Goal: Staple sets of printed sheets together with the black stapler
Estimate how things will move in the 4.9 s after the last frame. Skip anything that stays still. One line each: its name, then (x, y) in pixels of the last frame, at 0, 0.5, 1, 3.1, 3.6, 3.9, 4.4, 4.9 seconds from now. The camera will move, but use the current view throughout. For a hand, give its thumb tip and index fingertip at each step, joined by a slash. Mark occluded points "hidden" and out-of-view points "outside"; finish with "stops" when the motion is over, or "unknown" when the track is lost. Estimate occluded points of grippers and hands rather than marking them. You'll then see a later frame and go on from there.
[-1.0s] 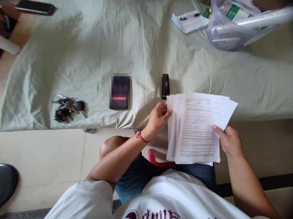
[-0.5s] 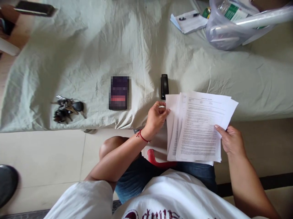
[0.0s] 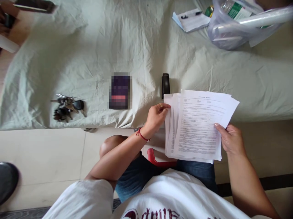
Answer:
stack of printed white sheets: (198, 126) (195, 125) (197, 125) (190, 126) (192, 126) stops
left hand: (167, 110)/(171, 109) (169, 108)/(167, 110) (169, 103)/(163, 108) (165, 104)/(165, 107) (169, 106)/(169, 105) (168, 104)/(168, 107) (175, 102)/(173, 104) (174, 102)/(176, 106)

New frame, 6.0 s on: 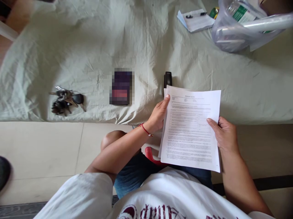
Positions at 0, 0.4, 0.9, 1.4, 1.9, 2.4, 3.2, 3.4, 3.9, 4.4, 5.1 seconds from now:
stack of printed white sheets: (190, 128) (187, 122) (194, 125) (238, 50) (206, 83) (193, 81) (186, 135) (187, 138) (189, 133) (190, 129) (187, 130)
left hand: (170, 94)/(177, 102) (179, 103)/(179, 106) (179, 105)/(181, 109) (192, 88)/(178, 70) (179, 104)/(172, 91) (175, 113)/(171, 106) (174, 131)/(172, 134) (175, 133)/(174, 136) (172, 131)/(169, 132) (173, 125)/(169, 127) (170, 128)/(170, 133)
right hand: (207, 120)/(207, 118) (203, 119)/(209, 115) (205, 130)/(200, 124) (242, 79)/(233, 77) (208, 93)/(209, 78) (204, 105)/(195, 96) (204, 131)/(196, 132) (207, 127)/(197, 129) (206, 121)/(199, 125) (206, 115)/(199, 119) (226, 95)/(221, 96)

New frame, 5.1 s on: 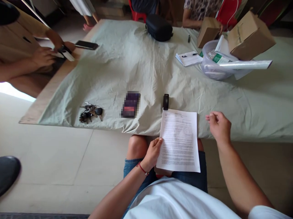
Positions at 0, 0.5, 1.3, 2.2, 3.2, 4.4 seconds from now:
stack of printed white sheets: (179, 141) (178, 141) (181, 141) (178, 143) (182, 146) (184, 145)
left hand: (165, 137)/(165, 143) (163, 137)/(164, 144) (168, 148)/(169, 152) (167, 152)/(168, 154) (166, 150)/(163, 152) (162, 147)/(163, 147)
right hand: (210, 114)/(207, 114) (153, 91)/(156, 85) (153, 91)/(155, 90) (192, 143)/(196, 137) (195, 148)/(194, 145) (200, 147)/(197, 145)

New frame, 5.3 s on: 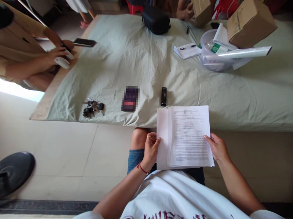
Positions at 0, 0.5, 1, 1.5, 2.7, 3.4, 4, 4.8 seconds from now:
left hand: (161, 137)/(156, 136) (160, 134)/(163, 139) (163, 135)/(159, 139) (161, 136)/(162, 136) unknown
right hand: (204, 135)/(203, 137) (199, 137)/(199, 139) (198, 138)/(198, 139) (202, 138)/(203, 141) (202, 139)/(202, 139) (200, 138)/(199, 138) (198, 139)/(198, 142) (198, 136)/(198, 137)

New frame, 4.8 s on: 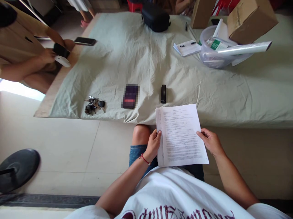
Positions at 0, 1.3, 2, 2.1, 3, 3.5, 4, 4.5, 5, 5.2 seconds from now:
stack of printed white sheets: (181, 135) (178, 135) (181, 135) (182, 133) (205, 136) (185, 134) (186, 138) (187, 139) (184, 139) (184, 139)
left hand: (163, 130)/(164, 132) (162, 131)/(164, 130) (172, 145)/(173, 141) (173, 144)/(173, 141) (182, 138)/(182, 137) (171, 130)/(175, 131) (178, 134)/(180, 134) (178, 128)/(180, 129) (167, 115)/(173, 123) (166, 116)/(174, 123)
right hand: (197, 132)/(197, 134) (192, 131)/(192, 132) (191, 134)/(190, 128) (190, 136)/(188, 130) (201, 138)/(199, 130) (197, 144)/(192, 142) (206, 117)/(210, 109) (177, 112)/(177, 115) (177, 112)/(173, 113) (177, 113)/(172, 112)

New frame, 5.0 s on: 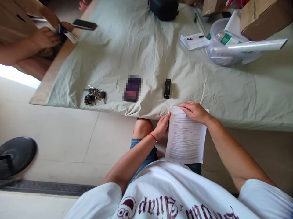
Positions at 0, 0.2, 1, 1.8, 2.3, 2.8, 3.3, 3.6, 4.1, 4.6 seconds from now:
left hand: (170, 111)/(175, 119) (169, 111)/(176, 119) (175, 113)/(175, 119) (174, 112)/(175, 117) (175, 114)/(174, 120) (174, 128)/(176, 127) (175, 134)/(177, 136) (175, 132)/(176, 137) (170, 133)/(173, 133) (168, 134)/(169, 137)
right hand: (181, 108)/(176, 108) (181, 109)/(175, 108) (178, 108)/(172, 105) (176, 111)/(171, 108) (177, 108)/(177, 111) (180, 110)/(178, 113) (180, 110)/(178, 112) (178, 110)/(174, 109) (176, 103)/(175, 107) (175, 102)/(174, 106)

